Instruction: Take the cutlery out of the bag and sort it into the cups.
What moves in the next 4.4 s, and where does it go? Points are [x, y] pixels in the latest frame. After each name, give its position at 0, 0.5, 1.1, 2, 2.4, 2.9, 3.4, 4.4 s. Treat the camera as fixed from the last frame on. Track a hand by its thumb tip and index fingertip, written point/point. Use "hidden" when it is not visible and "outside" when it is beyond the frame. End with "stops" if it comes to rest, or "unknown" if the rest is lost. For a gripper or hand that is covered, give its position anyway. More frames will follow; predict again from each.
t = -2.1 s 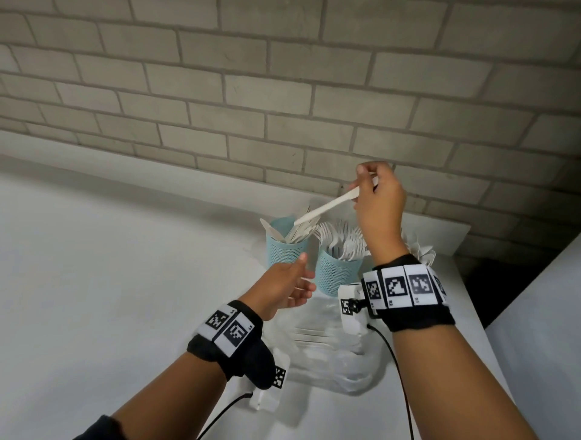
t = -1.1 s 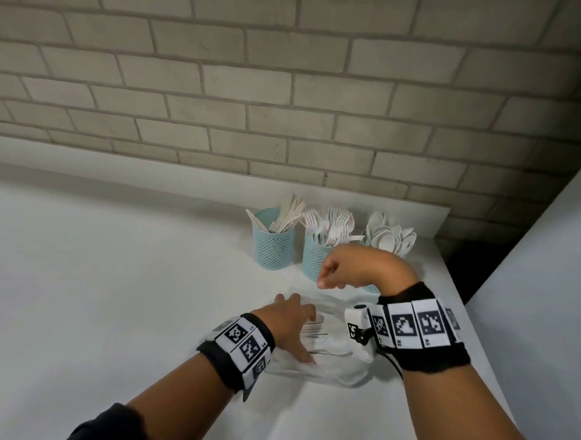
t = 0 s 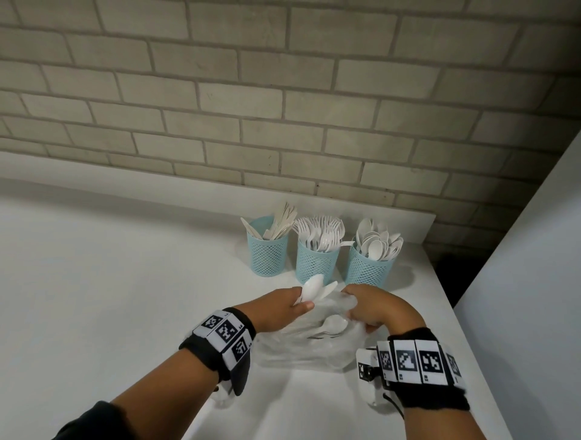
bunch of white plastic spoons: [304, 298] [303, 286] [301, 280] [307, 281] [306, 283] [295, 255] [265, 243] [286, 260]
white plastic knife: [323, 293] [316, 276] [317, 271] [320, 272] [321, 270] [317, 223] [294, 206] hidden
left hand: [314, 302]/[302, 305] [316, 274]/[325, 281] [317, 276]/[323, 283] [313, 274]/[319, 283] [311, 267]/[321, 288] [293, 242]/[307, 262] [264, 230]/[280, 243] [292, 256]/[303, 264]
right hand: [344, 314]/[336, 304] [331, 264]/[326, 244] [311, 268]/[322, 239] [328, 266]/[329, 244] [325, 259]/[324, 247] [329, 199]/[325, 202] [312, 185]/[305, 186] [288, 251]/[303, 229]

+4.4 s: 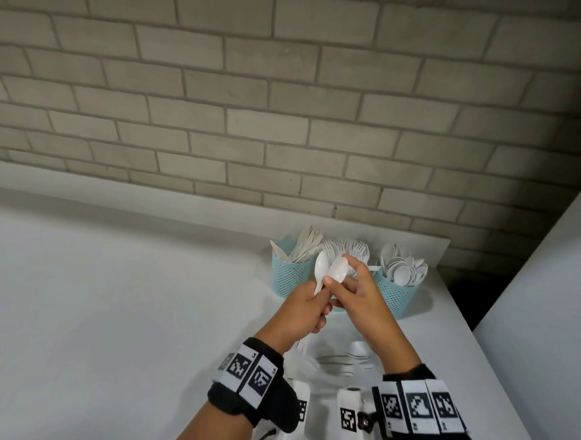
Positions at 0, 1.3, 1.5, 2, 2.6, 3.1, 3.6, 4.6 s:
bunch of white plastic spoons: [322, 286] [337, 299] [344, 297] [420, 266] [400, 252] hidden hidden hidden
left hand: [330, 282]/[339, 290] [346, 300]/[342, 313] [349, 300]/[343, 320] [354, 319]/[345, 330] [333, 375]/[327, 338] [331, 366]/[326, 343] [328, 345]/[322, 342] [338, 293]/[348, 298]
right hand: [326, 277]/[337, 255] [348, 285]/[350, 272] [345, 280]/[353, 264] [447, 249]/[453, 242] [417, 235]/[409, 227] [382, 256]/[379, 252] [363, 312]/[352, 311] [335, 279]/[331, 278]

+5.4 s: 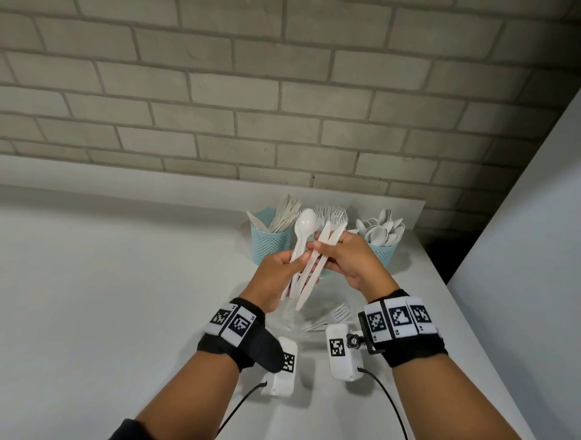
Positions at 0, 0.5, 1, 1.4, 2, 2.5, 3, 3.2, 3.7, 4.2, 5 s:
clear plastic bag: [318, 318] [318, 318] [318, 318] [318, 318] [318, 318] [318, 318] [318, 318] [318, 318] [330, 325] [326, 331] [317, 329]
pair of white plastic knives: [318, 265] [309, 182] [277, 214] hidden hidden hidden hidden hidden hidden hidden hidden
pair of white plastic spoons: [300, 247] [250, 225] [245, 225] [253, 228] [297, 248] [371, 225] [385, 220] hidden hidden hidden hidden
left hand: [309, 252]/[315, 253] [260, 230]/[262, 222] [247, 224]/[259, 221] [256, 235]/[266, 229] [295, 242]/[301, 244] [329, 270]/[328, 277] [322, 327]/[314, 304] [320, 328]/[314, 305] [323, 330]/[312, 318] [318, 331]/[308, 322] [312, 300]/[305, 304]
right hand: [314, 242]/[313, 236] [308, 168]/[312, 163] [287, 197]/[283, 177] [272, 185]/[271, 179] [303, 224]/[300, 204] [391, 201]/[389, 193] [398, 197]/[391, 195] [379, 228]/[370, 224] [327, 285]/[319, 289] [350, 301]/[338, 293] [363, 312]/[345, 295]

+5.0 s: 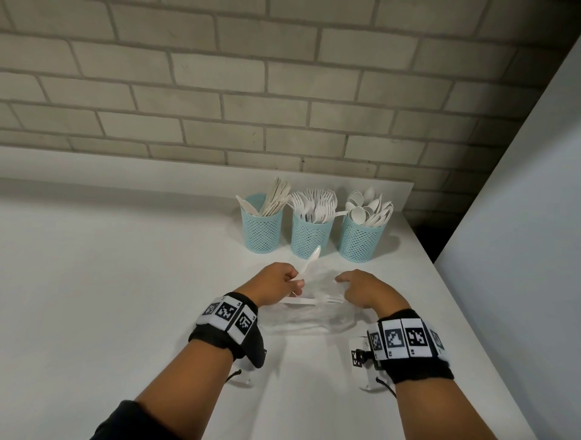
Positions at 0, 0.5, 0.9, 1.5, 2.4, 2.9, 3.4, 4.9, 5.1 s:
white plastic knife: [304, 269] [294, 248] [302, 249] [321, 179] hidden hidden hidden hidden hidden
white plastic fork: hidden [294, 239] [292, 237] [262, 227] [278, 225] [306, 232] [329, 192] hidden hidden
left hand: [304, 281]/[297, 284] [298, 240]/[310, 244] [295, 244]/[310, 244] [264, 229]/[278, 229] [270, 232]/[283, 224] [298, 239]/[306, 238] [308, 314]/[306, 298] [312, 312]/[302, 307] [305, 302]/[298, 299]
right hand: [353, 290]/[335, 275] [306, 232]/[310, 219] [307, 228]/[317, 205] [351, 159]/[355, 148] [283, 186]/[279, 174] [321, 209]/[314, 205] [350, 166]/[346, 155] [348, 296]/[328, 280] [359, 291]/[331, 280]

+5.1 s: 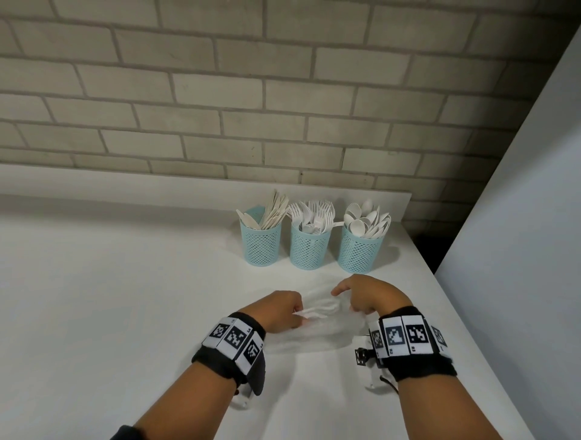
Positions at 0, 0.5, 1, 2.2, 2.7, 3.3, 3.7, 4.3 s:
bunch of white plastic forks: [310, 312] [302, 267] [303, 264] [309, 251] [306, 258] [336, 196] [313, 215] hidden
white plastic spoon: hidden hidden [301, 255] [297, 253] [294, 261] [284, 262] [280, 256] [295, 256]
left hand: [305, 316]/[298, 313] [305, 271]/[313, 268] [302, 256]/[314, 259] [299, 254]/[307, 254] [296, 255]/[303, 255] [283, 248]/[291, 249] [278, 243]/[284, 239] [301, 242]/[304, 239]
right hand: [359, 304]/[331, 292] [322, 254]/[318, 245] [312, 245]/[311, 238] [305, 229]/[314, 220] [311, 235]/[305, 229] [353, 171]/[354, 178] [309, 208]/[309, 211] [290, 226]/[298, 212]

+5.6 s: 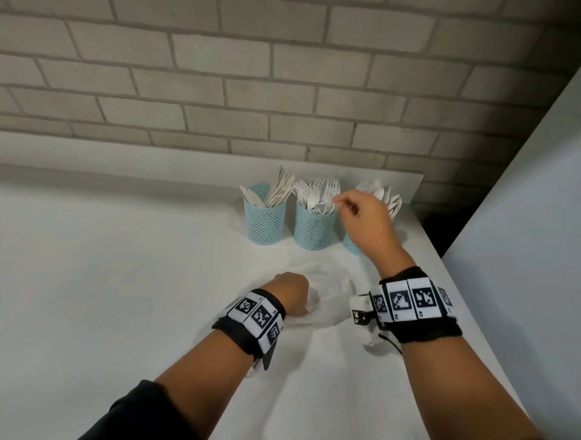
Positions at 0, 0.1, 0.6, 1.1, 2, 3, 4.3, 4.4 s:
clear plastic bag: [318, 298] [320, 300] [311, 299] [305, 293] stops
white plastic fork: hidden hidden hidden [280, 263] [289, 242] hidden hidden hidden
left hand: [305, 305]/[299, 295] [307, 301]/[300, 293] [290, 286]/[290, 284] [277, 280]/[278, 288] [295, 249]/[300, 248] [282, 226]/[242, 197] [274, 226]/[262, 200] [278, 226]/[263, 200]
right hand: [342, 202]/[331, 199] [315, 244]/[304, 245] [334, 311]/[322, 281] [336, 319]/[335, 261] [288, 251]/[294, 221] [327, 169]/[324, 171] [232, 196]/[283, 166] [231, 195]/[273, 156]

